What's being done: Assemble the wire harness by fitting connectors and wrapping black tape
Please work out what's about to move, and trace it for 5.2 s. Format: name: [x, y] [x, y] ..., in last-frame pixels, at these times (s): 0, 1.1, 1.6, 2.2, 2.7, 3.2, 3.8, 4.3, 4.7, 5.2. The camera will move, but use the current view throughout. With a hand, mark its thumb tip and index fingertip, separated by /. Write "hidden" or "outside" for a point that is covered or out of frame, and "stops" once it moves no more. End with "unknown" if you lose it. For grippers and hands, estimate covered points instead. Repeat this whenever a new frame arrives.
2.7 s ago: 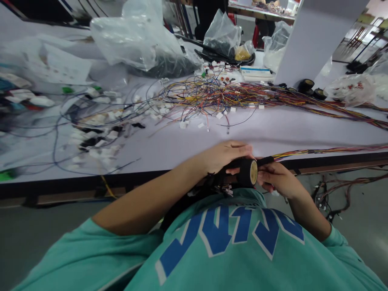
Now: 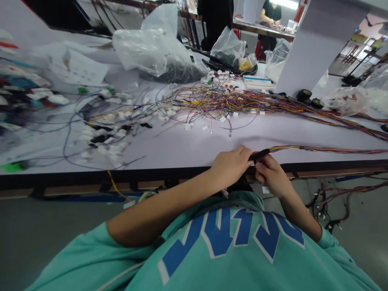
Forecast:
black tape roll: hidden [249, 144] [257, 154] [252, 174] [252, 176] [254, 162] [255, 146] [252, 142] [263, 149] [260, 171]
wire harness with black-taped branches: [270, 150] [272, 144] [275, 148] [273, 156] [271, 158] [269, 154] [272, 145] [276, 143] [284, 145] [271, 151]
left hand: [248, 162]/[249, 158] [253, 151]/[248, 159] [253, 153]/[251, 152] [262, 162]/[257, 165] [250, 168]/[252, 163] [248, 164]/[249, 158] [255, 158]/[252, 155] [261, 156]/[257, 157] [261, 157]/[263, 151] [262, 158]/[261, 161]
right hand: [254, 164]/[255, 160] [253, 152]/[253, 143] [256, 161]/[260, 151] [260, 170]/[251, 172] [259, 173]/[255, 169] [252, 172]/[255, 153] [259, 160]/[259, 143] [261, 148]/[263, 140] [261, 156]/[266, 141] [259, 163]/[258, 168]

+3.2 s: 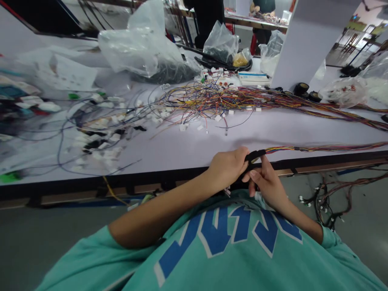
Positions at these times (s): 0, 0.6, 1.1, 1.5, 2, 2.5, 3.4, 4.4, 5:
black tape roll: [251, 159] [252, 143] [248, 139] [260, 146] [258, 168] [261, 169] [265, 173] [274, 137] [273, 138]
wire harness with black-taped branches: [266, 151] [268, 141] [271, 140] [280, 141] [268, 148] [270, 161] [274, 164] [277, 141] outside
left hand: [244, 162]/[246, 156] [251, 155]/[248, 153] [257, 154]/[253, 154] [256, 154]/[259, 148] [258, 156]/[258, 159] [260, 172]/[253, 172] [258, 169]/[250, 177] [261, 153]/[262, 155] [234, 191]/[245, 186]
right hand: [248, 171]/[251, 150] [255, 157]/[255, 140] [257, 146]/[259, 137] [256, 153]/[261, 138] [255, 160]/[255, 165] [259, 173]/[267, 179] [294, 161]/[288, 167] [290, 146]/[281, 127] outside

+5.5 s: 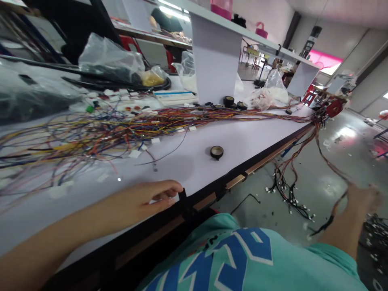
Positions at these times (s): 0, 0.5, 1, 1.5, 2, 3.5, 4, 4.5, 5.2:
multicolored wire bundle with white connectors: hidden hidden [231, 122] [202, 119] [193, 114] hidden [246, 81] [266, 88] [162, 143]

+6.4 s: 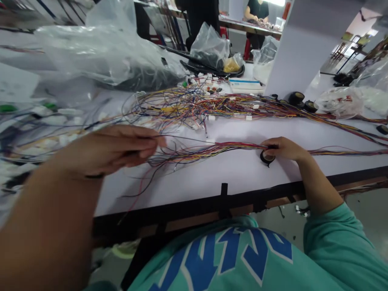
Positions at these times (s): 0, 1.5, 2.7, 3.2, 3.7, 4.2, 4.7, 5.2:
multicolored wire bundle with white connectors: [236, 146] [255, 149] [243, 149] [240, 151] stops
left hand: [159, 142]/[170, 144] [249, 143]/[248, 143] [223, 147]/[221, 148] [220, 152]/[216, 147] [218, 160]/[209, 146] [219, 144]/[211, 146] [214, 148]/[216, 148] [213, 151]/[217, 148]
right hand: [265, 155]/[260, 153] [261, 149]/[257, 151] [265, 141]/[268, 148] [259, 143]/[261, 149] [257, 141]/[259, 149] [256, 141]/[256, 141] [258, 140]/[258, 141] [257, 148]/[252, 150]

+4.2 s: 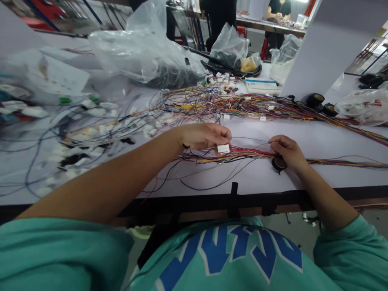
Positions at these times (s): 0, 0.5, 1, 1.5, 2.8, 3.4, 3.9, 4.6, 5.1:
multicolored wire bundle with white connectors: [252, 154] [253, 152] [251, 152] [251, 152] [260, 151] [258, 150] [259, 149] [263, 151] [262, 151]
left hand: [233, 143]/[225, 145] [228, 147]/[229, 147] [227, 150]/[230, 147] [235, 135]/[236, 132] [253, 146]/[254, 149] [256, 140]/[256, 145] [252, 138]/[246, 137] [249, 141]/[254, 145] [247, 148]/[249, 146]
right hand: [270, 143]/[269, 143] [272, 142]/[271, 143] [269, 150]/[264, 152] [267, 150]/[263, 151] [272, 151]/[268, 151] [267, 148]/[270, 150] [274, 144]/[278, 146] [286, 143]/[287, 142] [282, 144]/[283, 142]

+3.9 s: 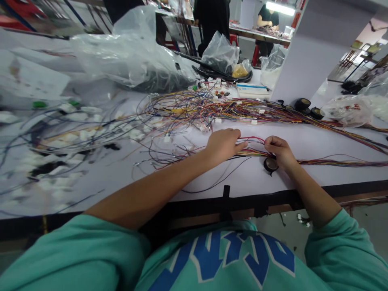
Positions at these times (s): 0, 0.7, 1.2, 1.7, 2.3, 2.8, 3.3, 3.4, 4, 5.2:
multicolored wire bundle with white connectors: [250, 152] [254, 153] [253, 153] [253, 153] [256, 154] [255, 155] [253, 159] [254, 159] [254, 158] [251, 161]
left hand: [243, 141]/[237, 140] [241, 144]/[245, 148] [238, 151]/[240, 149] [241, 138]/[247, 138] [255, 152]/[254, 151] [249, 152]/[246, 153] [245, 165]/[238, 160] [244, 165]/[239, 161] [247, 150]/[247, 149] [247, 152]/[238, 151]
right hand: [264, 146]/[268, 148] [275, 145]/[276, 144] [271, 146]/[273, 144] [269, 151]/[271, 147] [266, 151]/[267, 146] [268, 158]/[264, 153] [264, 160]/[260, 159] [265, 160]/[260, 159] [256, 156]/[257, 152] [264, 142]/[265, 143]

